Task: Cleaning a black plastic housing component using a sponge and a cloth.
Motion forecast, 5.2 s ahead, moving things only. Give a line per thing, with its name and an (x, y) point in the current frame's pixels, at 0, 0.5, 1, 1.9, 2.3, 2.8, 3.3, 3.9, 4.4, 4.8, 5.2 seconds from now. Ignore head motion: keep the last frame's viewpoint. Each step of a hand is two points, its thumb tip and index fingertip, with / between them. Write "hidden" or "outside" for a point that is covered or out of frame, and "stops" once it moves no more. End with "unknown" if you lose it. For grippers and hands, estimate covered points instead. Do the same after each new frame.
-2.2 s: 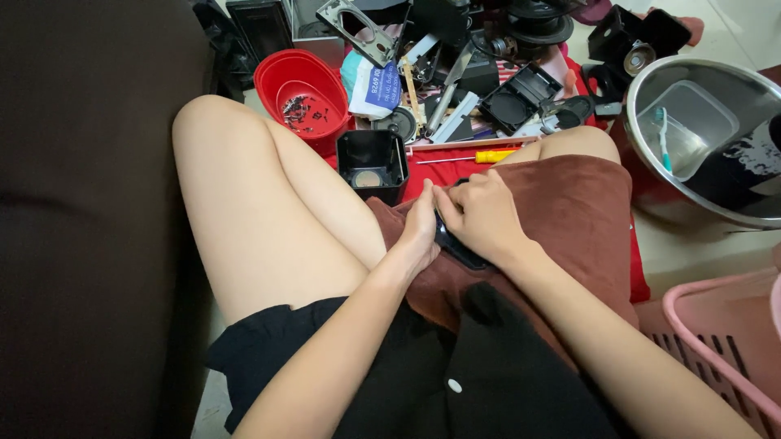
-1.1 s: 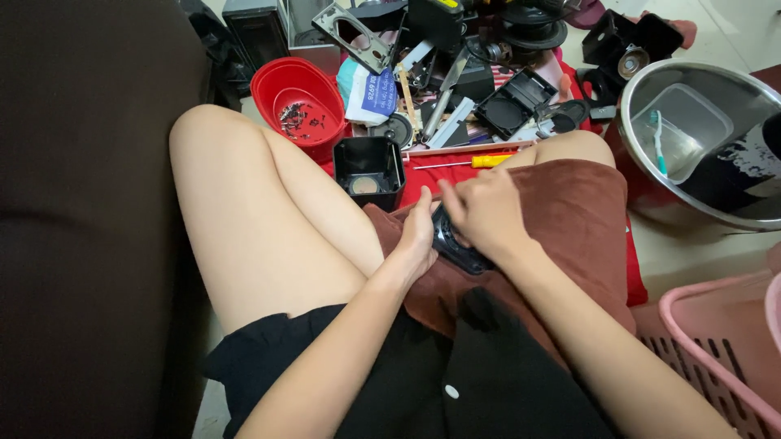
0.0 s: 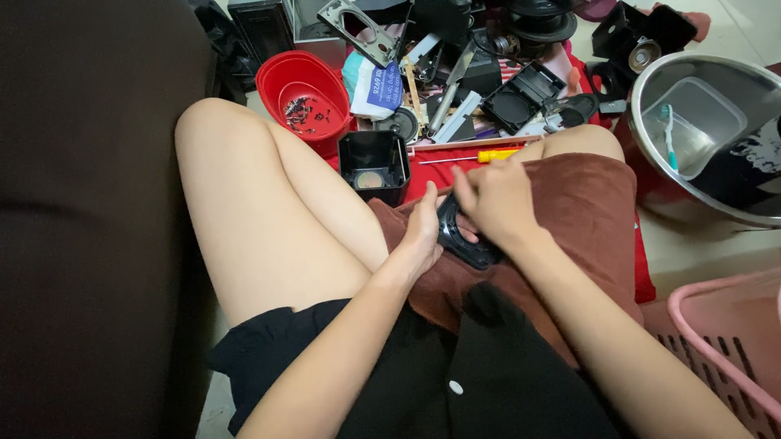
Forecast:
black plastic frame with round opening: (467, 229) (467, 228) (468, 227) (467, 231) (464, 230) (467, 229) (469, 227) (474, 227) (454, 160) (480, 218) (474, 225)
small yellow sponge: hidden hidden hidden hidden hidden hidden hidden (474, 191) (526, 169) (521, 165) (465, 191)
left hand: (425, 181)/(466, 198) (438, 176)/(464, 194) (437, 179)/(466, 195) (430, 181)/(456, 197) (432, 179)/(451, 196) (426, 182)/(463, 204) (431, 183)/(467, 203) (429, 184)/(473, 205) (446, 139)/(456, 154) (491, 256)/(483, 219) (486, 272)/(449, 188)
right hand: (456, 175)/(475, 199) (448, 187)/(469, 211) (452, 192)/(477, 215) (441, 190)/(464, 213) (441, 196)/(466, 219) (454, 179)/(480, 204) (455, 182)/(481, 209) (473, 167)/(490, 195) (534, 145)/(522, 174) (529, 140)/(517, 160) (462, 175)/(466, 175)

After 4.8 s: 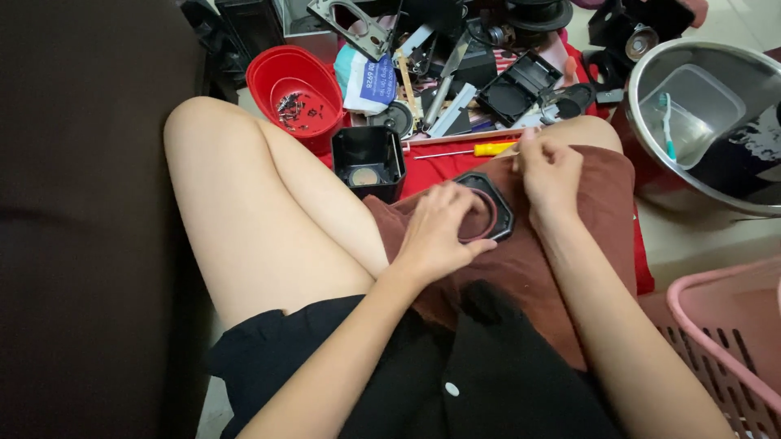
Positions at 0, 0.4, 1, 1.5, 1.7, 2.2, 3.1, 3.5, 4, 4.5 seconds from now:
small yellow sponge: (519, 156) (463, 184) (471, 178) (473, 187) (476, 192) (478, 188) (476, 189) (476, 194) (477, 191) (480, 182)
left hand: (490, 249)/(481, 212) (484, 266)/(446, 181) (486, 262)/(448, 179) stops
right hand: (526, 130)/(515, 151) (459, 167)/(464, 168) (468, 167)/(475, 164) (466, 173)/(470, 166) (463, 178)/(468, 170) (466, 172)/(471, 162) (463, 173)/(469, 164) (464, 180)/(467, 169) (460, 178)/(466, 166) (473, 169)/(480, 161)

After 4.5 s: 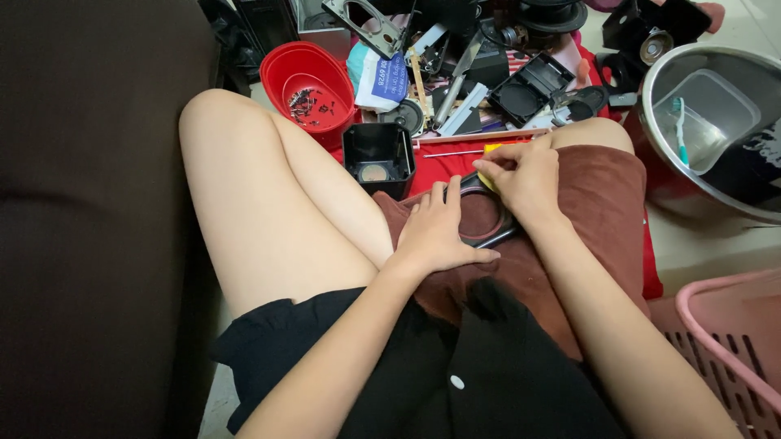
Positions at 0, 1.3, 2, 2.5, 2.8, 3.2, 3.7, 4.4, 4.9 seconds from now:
small yellow sponge: (487, 180) (490, 180) (463, 184) (467, 183) (469, 182) (472, 191) (484, 185) (485, 184) (489, 174)
right hand: (481, 167)/(487, 160) (483, 165)/(490, 158) (464, 177)/(453, 175) (464, 189)/(457, 178) (468, 174)/(473, 168) (467, 183)/(471, 174) (483, 172)/(485, 162) stops

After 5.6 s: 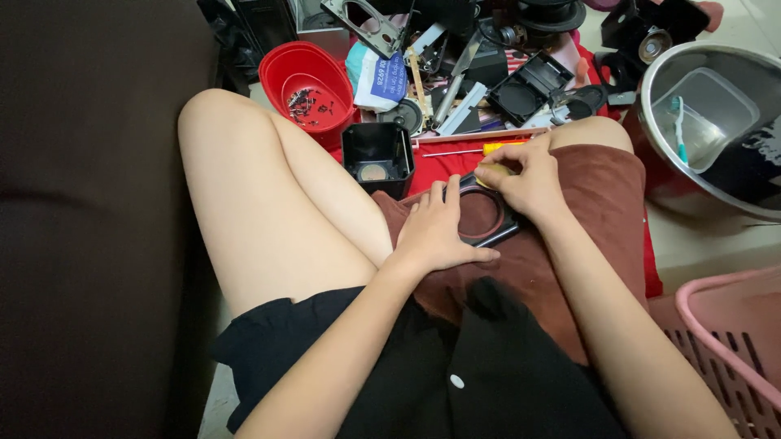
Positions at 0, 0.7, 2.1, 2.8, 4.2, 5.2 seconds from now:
left hand: (493, 257)/(453, 178) (495, 259)/(455, 179) (494, 260)/(454, 177) (493, 258)/(454, 178) (495, 254)/(436, 184) (441, 174)/(449, 188)
right hand: (482, 173)/(486, 161) (481, 169)/(487, 156) (484, 170)/(488, 158) (473, 181)/(473, 171) (457, 181)/(457, 173) (452, 205)/(450, 199)

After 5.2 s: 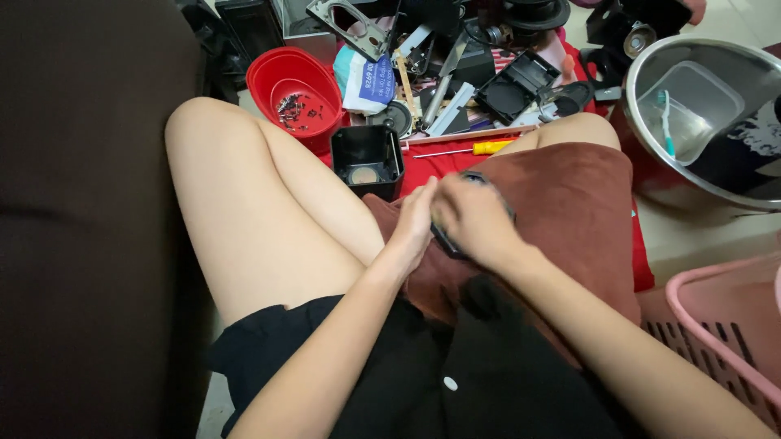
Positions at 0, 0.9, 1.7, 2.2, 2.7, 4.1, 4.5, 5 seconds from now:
small yellow sponge: hidden (438, 240) (442, 228) (442, 224) stops
left hand: (431, 176)/(439, 190) (446, 182)/(453, 193) (458, 185)/(442, 191) (454, 181)/(449, 189) (439, 182)/(443, 190) (441, 185)/(444, 192) stops
right hand: (441, 207)/(439, 201) (439, 220)/(451, 237) (440, 212)/(453, 233) (439, 209)/(448, 227) (438, 205)/(449, 225) (438, 206)/(447, 224) (441, 200)/(449, 220) (437, 207)/(454, 225)

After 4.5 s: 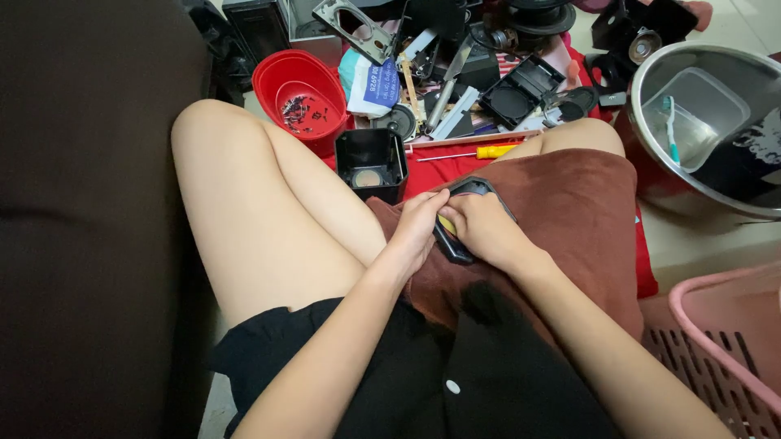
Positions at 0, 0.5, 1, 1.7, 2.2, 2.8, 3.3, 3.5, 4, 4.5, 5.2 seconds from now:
black plastic frame with round opening: (471, 218) (471, 217) (472, 218) (468, 218) (463, 188) (453, 190) (455, 194) (458, 194) (463, 186) (479, 197) (467, 222)
small yellow sponge: (447, 226) (449, 229) (451, 229) (449, 227) (448, 221) (458, 214) (472, 205) (479, 204) (471, 216) (514, 181) (477, 195)
left hand: (446, 187)/(448, 193) (447, 187)/(449, 193) (446, 187)/(449, 193) (446, 185)/(450, 192) (429, 173)/(440, 180) (410, 176)/(427, 184) (429, 173)/(435, 187) (434, 169)/(439, 184) (441, 158)/(439, 182) (451, 168)/(469, 194) (446, 179)/(461, 206)
right hand: (442, 204)/(450, 224) (439, 211)/(456, 229) (440, 213)/(456, 231) (444, 210)/(454, 228) (442, 214)/(447, 211) (452, 208)/(461, 198) (467, 194)/(477, 192) (478, 191)/(490, 191) (464, 202)/(481, 203) (524, 168)/(523, 173) (473, 186)/(485, 181)

